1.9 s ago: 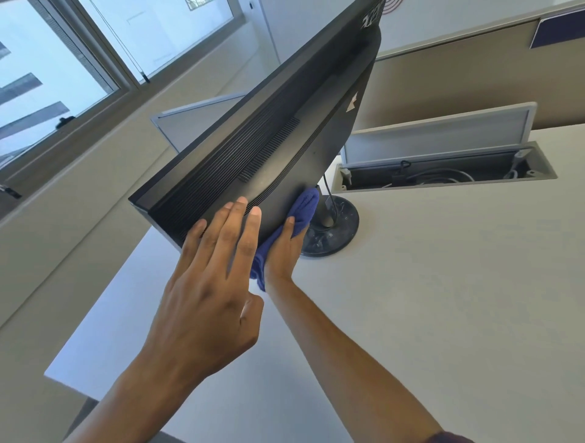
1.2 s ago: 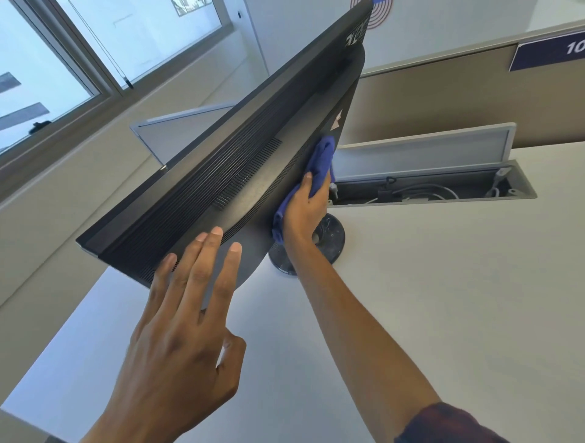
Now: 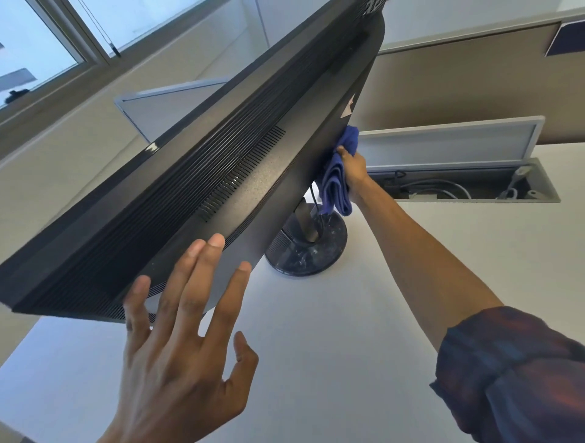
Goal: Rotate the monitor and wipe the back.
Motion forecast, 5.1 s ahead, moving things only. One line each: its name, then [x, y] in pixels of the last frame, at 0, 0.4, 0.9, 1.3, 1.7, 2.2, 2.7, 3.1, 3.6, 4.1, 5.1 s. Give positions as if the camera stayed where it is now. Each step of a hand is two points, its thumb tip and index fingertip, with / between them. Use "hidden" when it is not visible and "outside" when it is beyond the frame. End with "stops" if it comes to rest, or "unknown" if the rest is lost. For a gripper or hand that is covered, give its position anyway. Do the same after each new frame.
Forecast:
blue cloth: [338, 175] [361, 220] [365, 223] [354, 220] [372, 242] [364, 239] [348, 282] [321, 279] [362, 271] [354, 211] [360, 224]
left hand: [235, 324]/[234, 256] [242, 323]/[240, 250] [280, 334]/[282, 275] [281, 315]/[283, 264] [281, 339]/[282, 286] [276, 341]/[276, 291] [273, 371]/[275, 314] [261, 381]/[263, 320] [264, 369]/[266, 313] [276, 343]/[278, 287] [262, 348]/[265, 290]
right hand: [340, 152]/[333, 157] [358, 195]/[356, 185] [348, 215]/[337, 197] [335, 225]/[323, 210] [349, 244]/[335, 233] [340, 243]/[331, 227] [316, 276]/[310, 256] [278, 278]/[277, 257] [336, 265]/[332, 245] [324, 220]/[321, 211] [327, 227]/[325, 217]

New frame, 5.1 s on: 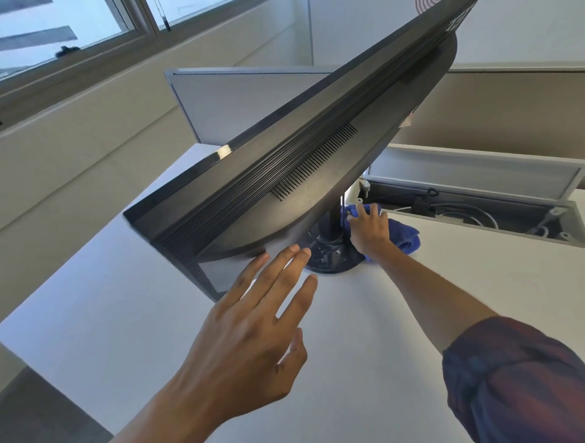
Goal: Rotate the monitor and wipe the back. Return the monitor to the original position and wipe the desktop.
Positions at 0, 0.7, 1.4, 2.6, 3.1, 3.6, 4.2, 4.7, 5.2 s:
black computer monitor: [309, 164] [309, 164] [309, 164] [309, 164] [309, 164] [309, 164] [293, 185] [319, 166] [333, 214]
blue cloth: [388, 233] [346, 282] [331, 341] [522, 374] [524, 381] [517, 430] stops
left hand: [297, 329]/[306, 276] [277, 354]/[285, 290] [257, 381]/[266, 307] [341, 385]/[343, 334] [276, 371]/[285, 329] [138, 358]/[168, 337] [111, 62]/[269, 104] [318, 24]/[378, 83] [350, 25]/[408, 60]
right hand: [353, 230]/[352, 221] [315, 277]/[315, 255] [327, 292]/[328, 283] [466, 366]/[498, 332] [483, 349]/[505, 342] [322, 279]/[345, 247] [129, 240]/[157, 187] [157, 242]/[186, 191] [304, 297]/[334, 225]

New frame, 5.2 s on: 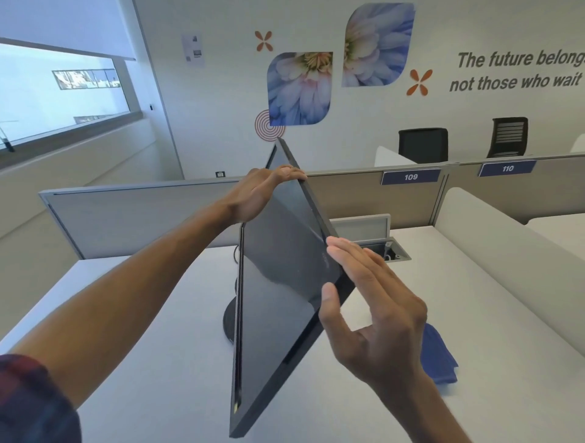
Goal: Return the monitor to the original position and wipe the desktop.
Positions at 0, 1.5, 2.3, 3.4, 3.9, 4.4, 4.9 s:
black computer monitor: [282, 274] [309, 264] [310, 261] [305, 246] [306, 247] [298, 239] [291, 233]
left hand: [284, 169]/[307, 179] [267, 162]/[273, 164] [245, 181]/[243, 163] [259, 378]/[258, 352] [253, 374]/[257, 357] [259, 368]/[259, 359] [267, 360]/[265, 348]
right hand: [334, 282]/[334, 248] [461, 222]/[452, 196] [453, 229]/[461, 203] [272, 387]/[297, 366] [273, 401]/[297, 379] [283, 373]/[300, 345] [288, 359]/[302, 334]

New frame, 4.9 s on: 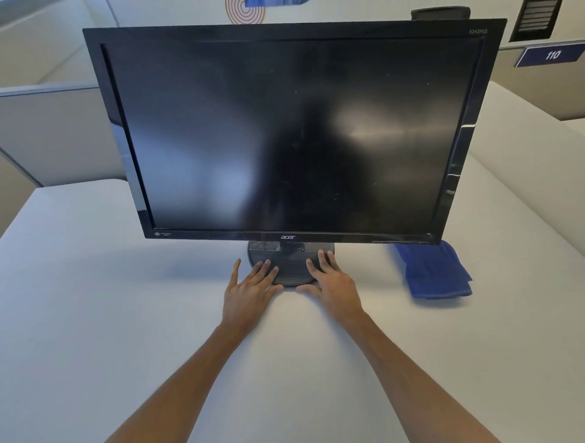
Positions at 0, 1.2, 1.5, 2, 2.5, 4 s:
black computer monitor: [294, 142] [277, 132] [280, 132] [277, 131] [269, 128] [269, 128]
blue cloth: [434, 271] [434, 271] [434, 271] [434, 271] [434, 271] [458, 239]
left hand: [275, 285]/[271, 272] [281, 282]/[279, 262] [280, 286]/[279, 264] [287, 263]/[278, 252] [317, 284]/[310, 269] [439, 221]/[427, 219]
right hand: [298, 283]/[309, 256] [308, 258]/[308, 236] [307, 257]/[308, 235] [306, 259]/[309, 236] [369, 274]/[369, 261] [451, 275]/[449, 248]

